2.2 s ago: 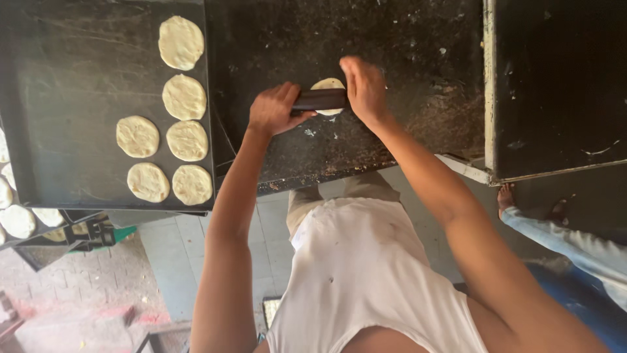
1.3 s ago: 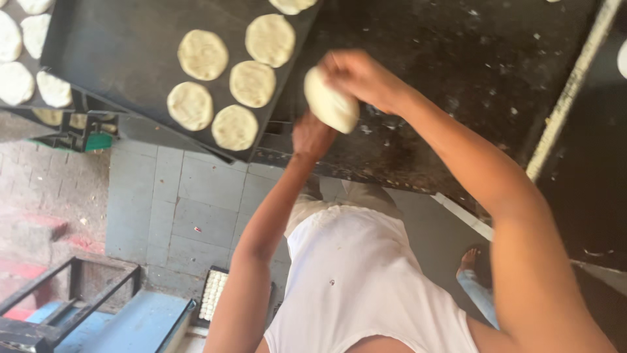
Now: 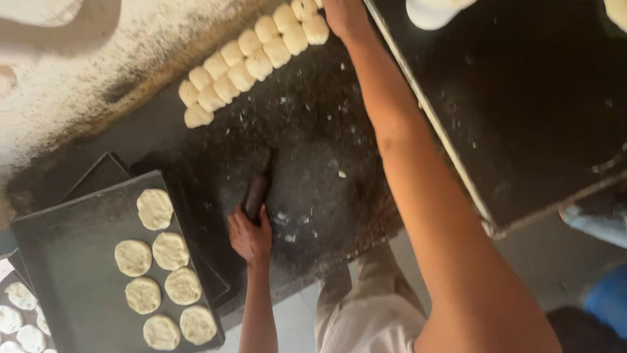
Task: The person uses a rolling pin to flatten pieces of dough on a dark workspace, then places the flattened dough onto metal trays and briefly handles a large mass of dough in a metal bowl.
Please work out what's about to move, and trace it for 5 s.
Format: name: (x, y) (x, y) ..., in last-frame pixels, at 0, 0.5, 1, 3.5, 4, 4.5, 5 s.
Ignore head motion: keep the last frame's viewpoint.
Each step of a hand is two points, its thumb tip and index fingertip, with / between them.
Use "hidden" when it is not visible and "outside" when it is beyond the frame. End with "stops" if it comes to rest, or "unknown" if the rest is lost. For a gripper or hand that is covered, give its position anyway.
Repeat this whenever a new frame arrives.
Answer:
dark wooden rolling pin: (256, 196) (256, 189) (251, 212) (244, 206) (248, 204) (272, 205) (277, 229)
small dough piece: hidden (308, 167) (286, 197) (118, 212) stops
small dough piece: (315, 29) hidden hidden hidden (280, 193) (131, 330) (131, 330)
left hand: (263, 202)/(241, 203) (262, 204)/(239, 200) (260, 225)/(237, 223) (253, 222)/(230, 222) (255, 223)/(232, 217) (274, 212)/(253, 201) (280, 237)/(261, 228)

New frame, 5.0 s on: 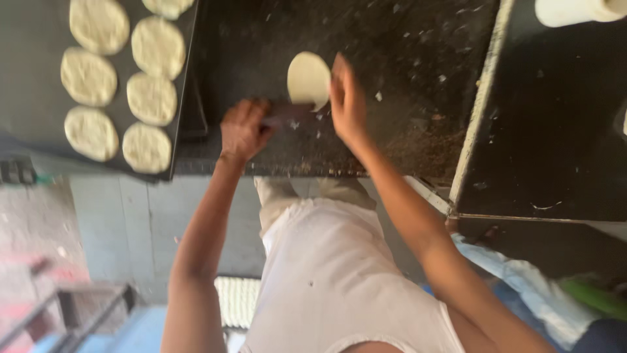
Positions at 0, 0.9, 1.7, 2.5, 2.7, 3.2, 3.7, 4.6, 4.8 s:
dark wooden rolling pin: (281, 114) hidden (273, 63) (263, 73) (274, 66) (304, 101) (291, 90) (268, 70) (272, 52)
small dough piece: hidden hidden outside (312, 82) (306, 90) (311, 77) (219, 122) (17, 45) (17, 45)
left hand: (278, 124)/(267, 102) (270, 129)/(260, 111) (275, 81)/(250, 63) (262, 95)/(241, 72) (276, 84)/(255, 65) (296, 108)/(284, 75) (260, 129)/(242, 112) (264, 96)/(246, 79) (271, 77)/(247, 58)
right hand: (328, 80)/(334, 62) (59, 118)/(61, 117) outside (286, 108)/(306, 66) (300, 94)/(308, 73) (334, 70)/(336, 57) (203, 101)/(205, 99) outside outside

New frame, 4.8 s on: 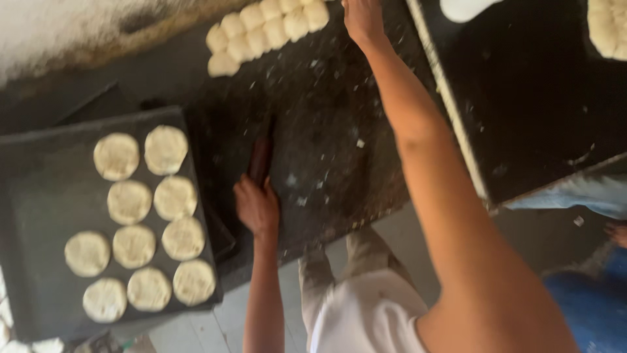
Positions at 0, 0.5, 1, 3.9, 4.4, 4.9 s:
dark wooden rolling pin: (260, 161) (257, 159) (264, 170) (250, 171) (254, 161) (261, 139)
small dough piece: hidden (316, 136) (306, 157) (78, 204) stops
small dough piece: (315, 15) (315, 15) hidden hidden (290, 102) (298, 148)
left hand: (267, 179)/(243, 175) (266, 173)/(242, 169) (269, 191)/(248, 183) (258, 182)/(234, 182) (258, 174)/(236, 166) (265, 152)/(241, 149)
right hand: (340, 3)/outside (325, 134)/(320, 114) (304, 176)/(288, 156) unknown

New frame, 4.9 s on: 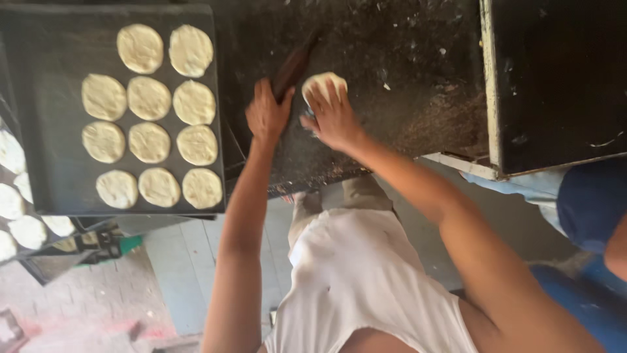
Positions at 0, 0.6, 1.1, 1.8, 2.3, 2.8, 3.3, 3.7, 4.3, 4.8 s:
dark wooden rolling pin: (288, 75) (318, 105) (257, 165) (246, 173) (258, 158) (285, 119) (285, 119) (314, 87) (347, 131) hidden
small dough piece: (324, 90) (319, 84) (292, 120) (96, 61) (96, 61) (96, 61) hidden hidden hidden hidden
small dough piece: outside outside outside outside outside outside (359, 119) (352, 116) (377, 156) hidden
left hand: (290, 90)/(266, 82) (315, 120)/(299, 97) (284, 148)/(263, 137) (286, 154)/(269, 137) (287, 169)/(272, 151) (285, 145)/(266, 128) (278, 127)/(261, 111) (298, 91)/(285, 64) (423, 231)/(440, 221) (461, 256)/(467, 246)
right hand: (306, 120)/(310, 91) (341, 72)/(339, 60) (263, 108)/(266, 109) (245, 107)/(241, 99) (276, 124)/(279, 114) outside (351, 135)/(346, 114) (339, 120)/(334, 107) (421, 301)/(428, 299) (466, 350)/(465, 348)

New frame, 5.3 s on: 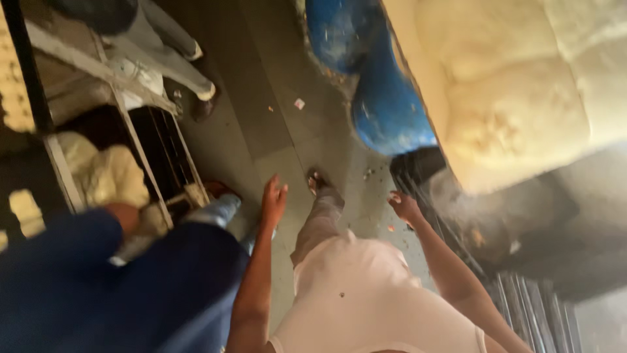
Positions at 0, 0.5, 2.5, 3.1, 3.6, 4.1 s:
left hand: (287, 183)/(279, 170) outside outside outside outside outside
right hand: (385, 196)/(389, 186) (317, 36)/(319, 34) outside outside outside outside

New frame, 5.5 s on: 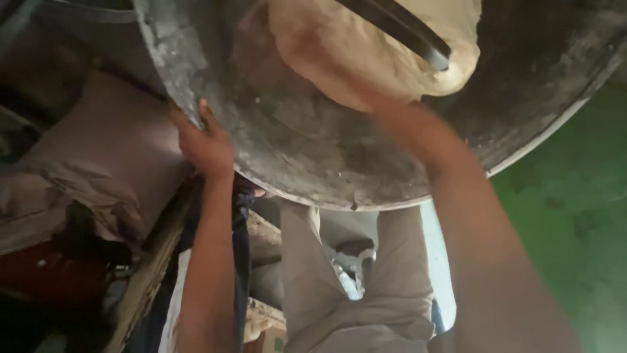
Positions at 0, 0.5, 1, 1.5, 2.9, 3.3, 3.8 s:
large dough mass: (374, 41) (361, 47) (371, 12) (371, 12) hidden hidden hidden
left hand: (203, 108)/(173, 101) (200, 105)/(173, 96) (204, 96)/(165, 89) (353, 199)/(346, 167) outside outside outside
right hand: (283, 56)/(275, 34) (368, 78)/(406, 95) (397, 132)/(403, 124) (427, 284)/(428, 274) outside outside outside

